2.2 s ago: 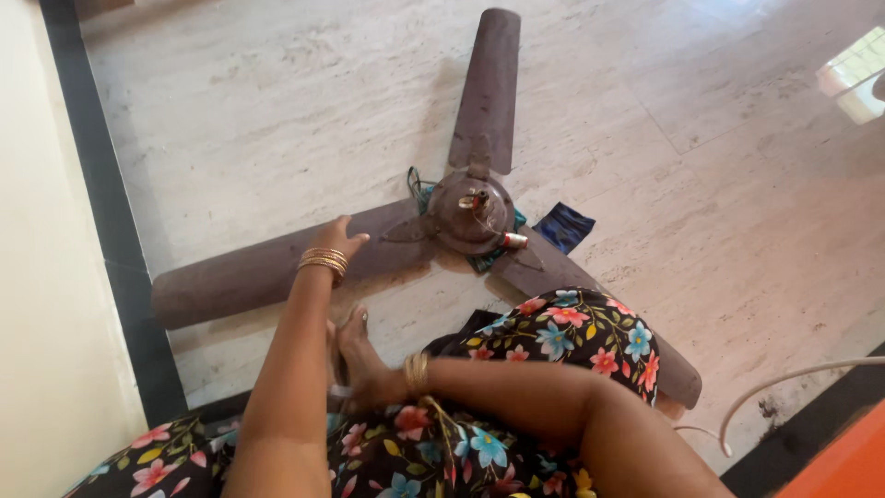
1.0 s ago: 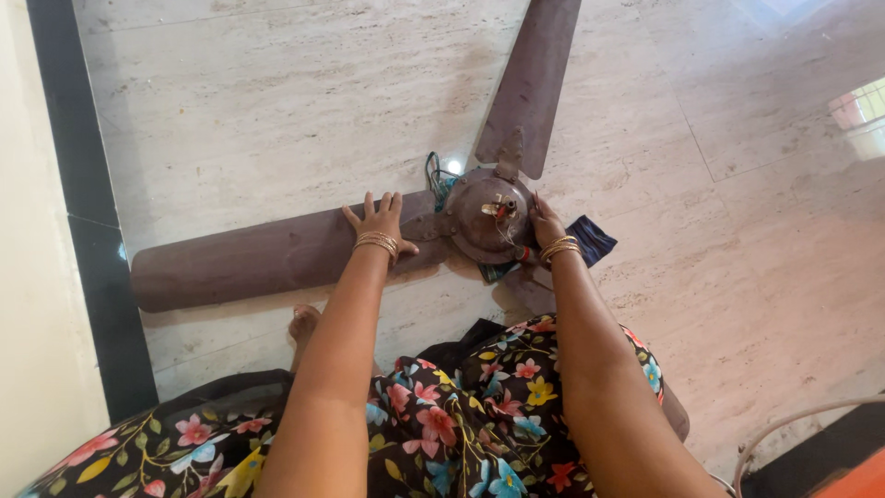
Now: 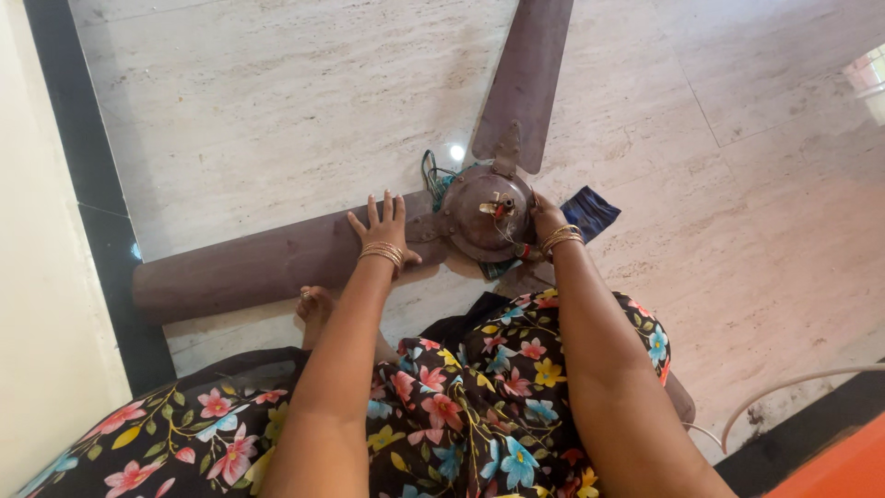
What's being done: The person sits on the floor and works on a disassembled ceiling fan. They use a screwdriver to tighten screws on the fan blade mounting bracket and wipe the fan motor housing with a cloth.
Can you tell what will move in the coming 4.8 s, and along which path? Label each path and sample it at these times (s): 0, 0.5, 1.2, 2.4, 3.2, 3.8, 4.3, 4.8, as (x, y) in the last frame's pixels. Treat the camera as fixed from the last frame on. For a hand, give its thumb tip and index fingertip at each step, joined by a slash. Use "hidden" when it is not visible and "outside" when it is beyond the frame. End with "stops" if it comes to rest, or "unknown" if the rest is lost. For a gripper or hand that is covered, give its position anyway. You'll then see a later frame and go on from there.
small dark red screwdriver: (534, 202) (503, 211) (455, 226) hidden (442, 239) (463, 212) (459, 215) (460, 219)
left hand: (421, 267)/(399, 198) (406, 238)/(410, 199) (412, 237)/(412, 199) (413, 242)/(413, 202) (430, 235)/(434, 232) (449, 220)/(452, 215) (443, 228)/(444, 218) (441, 236)/(449, 220)
right hand: (533, 209)/(527, 192) (483, 211)/(466, 187) (469, 236)/(454, 225) (457, 227)/(463, 233) (442, 242)/(440, 240) (456, 219)/(454, 211) stops

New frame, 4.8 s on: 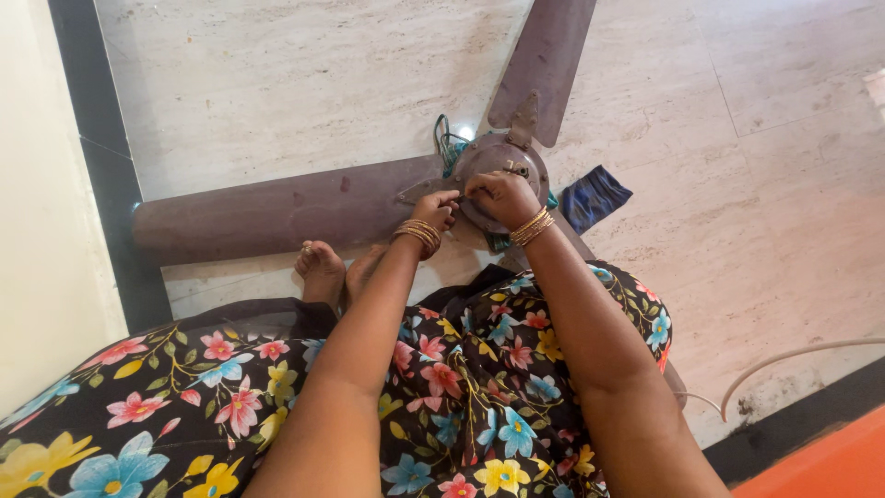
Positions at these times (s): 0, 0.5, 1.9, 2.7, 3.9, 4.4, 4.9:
small dark red screwdriver: (474, 192) (475, 195) (475, 177) (420, 174) stops
left hand: (449, 210)/(459, 194) (450, 209)/(460, 195) (452, 202)/(453, 196) (432, 186)/(427, 186) stops

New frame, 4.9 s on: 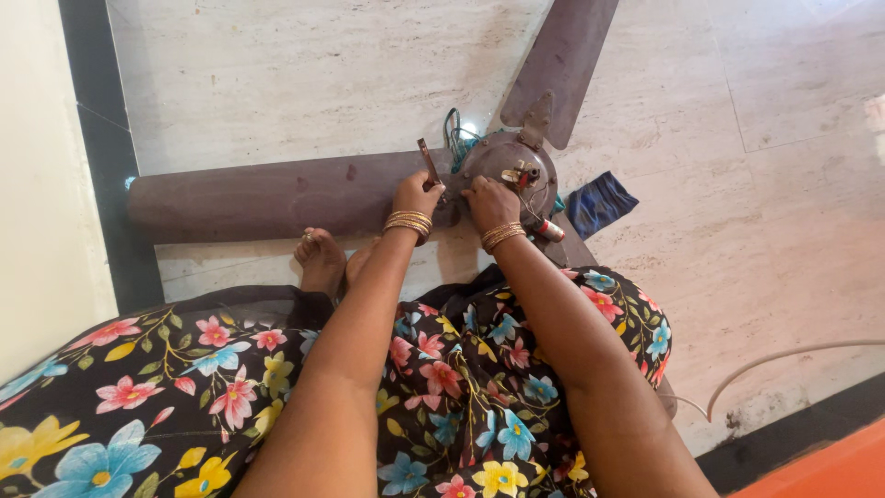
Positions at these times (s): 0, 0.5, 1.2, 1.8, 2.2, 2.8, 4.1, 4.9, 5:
small dark red screwdriver: (431, 167) (432, 169) (490, 170) (484, 179) (484, 178) (485, 179) hidden (473, 165) (472, 163)
left hand: (442, 185)/(436, 182) (443, 186)/(436, 183) (461, 194)/(457, 187) (450, 204)/(455, 194) (450, 204)/(455, 195) (461, 189)/(458, 177) (496, 165)/(488, 159) (455, 198)/(456, 182) (455, 197)/(454, 181)
right hand: (463, 190)/(477, 193) (464, 193)/(475, 190) (486, 172)/(486, 165) (484, 172)/(483, 174) (485, 172)/(485, 173) (477, 183)/(481, 176) (475, 188)/(479, 183) (463, 167)/(473, 164) (462, 166)/(475, 164)

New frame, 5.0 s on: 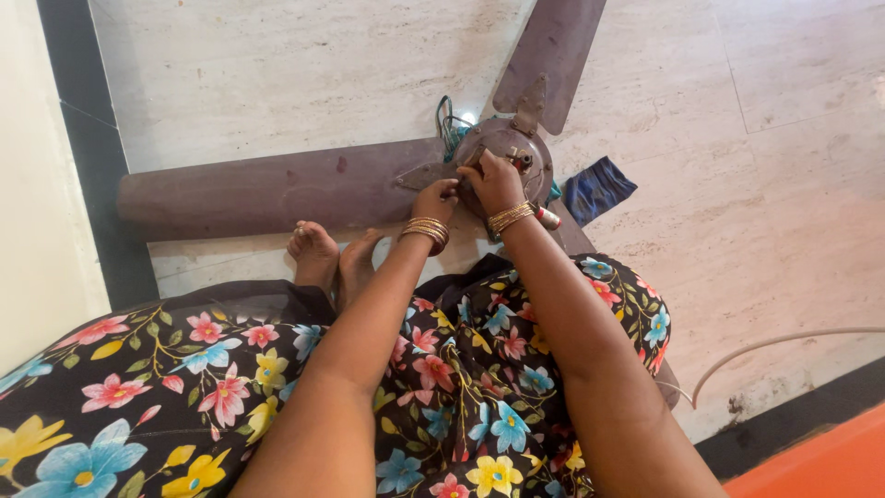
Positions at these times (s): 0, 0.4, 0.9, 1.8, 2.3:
small dark red screwdriver: (472, 166) (480, 168) (477, 182) stops
right hand: (462, 169)/(475, 167) (470, 166)/(478, 162) (479, 189)/(475, 183) stops

